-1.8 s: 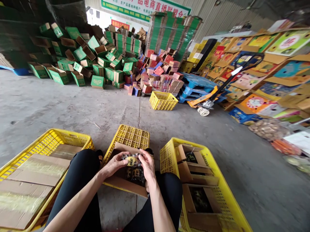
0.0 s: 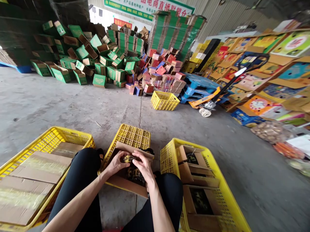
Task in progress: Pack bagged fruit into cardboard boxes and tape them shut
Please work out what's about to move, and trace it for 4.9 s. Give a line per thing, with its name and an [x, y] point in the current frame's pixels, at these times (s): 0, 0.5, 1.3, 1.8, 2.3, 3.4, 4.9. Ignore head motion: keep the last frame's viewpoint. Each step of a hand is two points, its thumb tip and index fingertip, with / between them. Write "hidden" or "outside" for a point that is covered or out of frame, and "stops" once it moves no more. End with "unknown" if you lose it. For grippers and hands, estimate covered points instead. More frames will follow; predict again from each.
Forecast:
bagged green fruit: hidden hidden [128, 160] [131, 159] [132, 155] [133, 154] [130, 154]
left hand: [130, 164]/[129, 155] [120, 165]/[122, 158] [125, 154]/[123, 156] [131, 162]/[132, 153] [129, 159]/[131, 154] [127, 154]/[128, 153] [126, 155]/[125, 147]
right hand: [133, 160]/[133, 154] [136, 158]/[137, 159] [136, 156]/[135, 156] [137, 155]/[136, 157] [140, 154]/[139, 155] [141, 153]/[140, 154] [143, 153]/[139, 151]

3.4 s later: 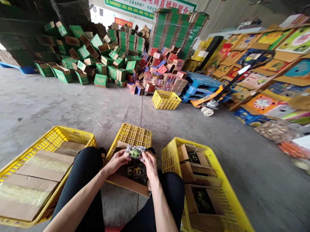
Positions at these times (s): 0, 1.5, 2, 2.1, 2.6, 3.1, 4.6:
left hand: [129, 153]/[130, 152] [128, 154]/[126, 146] [129, 158]/[128, 148] [129, 158]/[128, 148] [128, 156]/[129, 145] [130, 153]/[132, 151] [125, 147]/[132, 152]

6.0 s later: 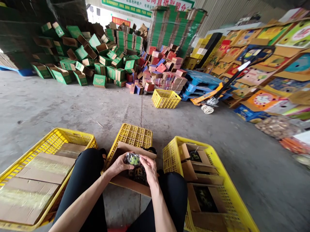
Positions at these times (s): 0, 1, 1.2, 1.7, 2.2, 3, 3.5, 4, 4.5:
left hand: [135, 168]/[135, 153] [133, 159]/[136, 158] [132, 158]/[134, 156] [132, 159]/[134, 155] [130, 156]/[133, 155] [131, 157]/[134, 155] [132, 159]/[134, 157] [125, 148]/[132, 154] [131, 160]/[130, 146]

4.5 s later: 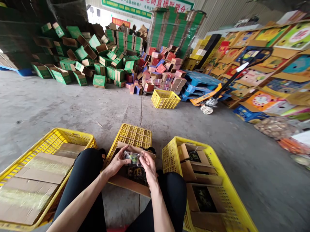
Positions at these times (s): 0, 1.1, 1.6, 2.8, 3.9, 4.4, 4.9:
left hand: [131, 160]/[129, 146] [131, 158]/[134, 155] [132, 160]/[133, 153] [129, 154]/[130, 153] [131, 157]/[132, 156] [129, 156]/[130, 152] [131, 157]/[132, 152]
right hand: [141, 156]/[141, 152] [143, 156]/[143, 157] [137, 158]/[136, 156] [141, 155]/[140, 151] [141, 156]/[140, 156] [147, 153]/[139, 152] [138, 160]/[140, 150]

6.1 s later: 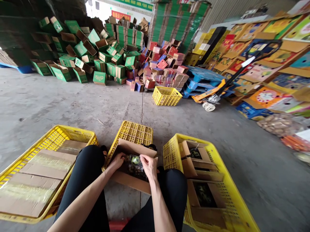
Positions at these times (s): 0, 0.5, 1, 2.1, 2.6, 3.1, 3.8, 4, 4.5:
bagged yellow fruit with dark spots: hidden [126, 157] [134, 151] [136, 156] [135, 156] [136, 156] [124, 155] stops
left hand: [127, 158]/[127, 157] [126, 158]/[127, 156] [130, 152]/[130, 150] [133, 155]/[135, 155] [130, 151]/[131, 145] [132, 154]/[134, 155] [126, 151]/[123, 150] [128, 154]/[124, 149] [128, 168]/[131, 167]
right hand: [140, 156]/[139, 156] [142, 156]/[141, 158] [137, 157]/[137, 154] [145, 151]/[142, 152] [140, 156]/[139, 151] [142, 154]/[140, 152] [138, 167]/[135, 163] [134, 171]/[134, 164] [136, 170]/[132, 163]

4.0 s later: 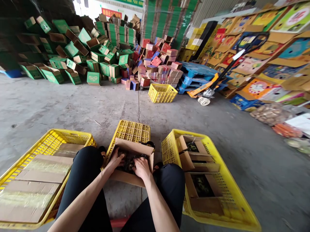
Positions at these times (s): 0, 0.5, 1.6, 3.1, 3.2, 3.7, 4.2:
left hand: [126, 152]/[121, 147] [127, 166]/[129, 164] [126, 165]/[130, 162] [128, 148]/[133, 150] [129, 150]/[133, 150] [129, 150]/[134, 152] [128, 148]/[128, 156]
right hand: [133, 168]/[132, 162] [135, 167]/[131, 161] [133, 166]/[131, 160] [139, 154]/[139, 157] [137, 154]/[137, 155] [142, 150]/[140, 153] [142, 148]/[141, 152]

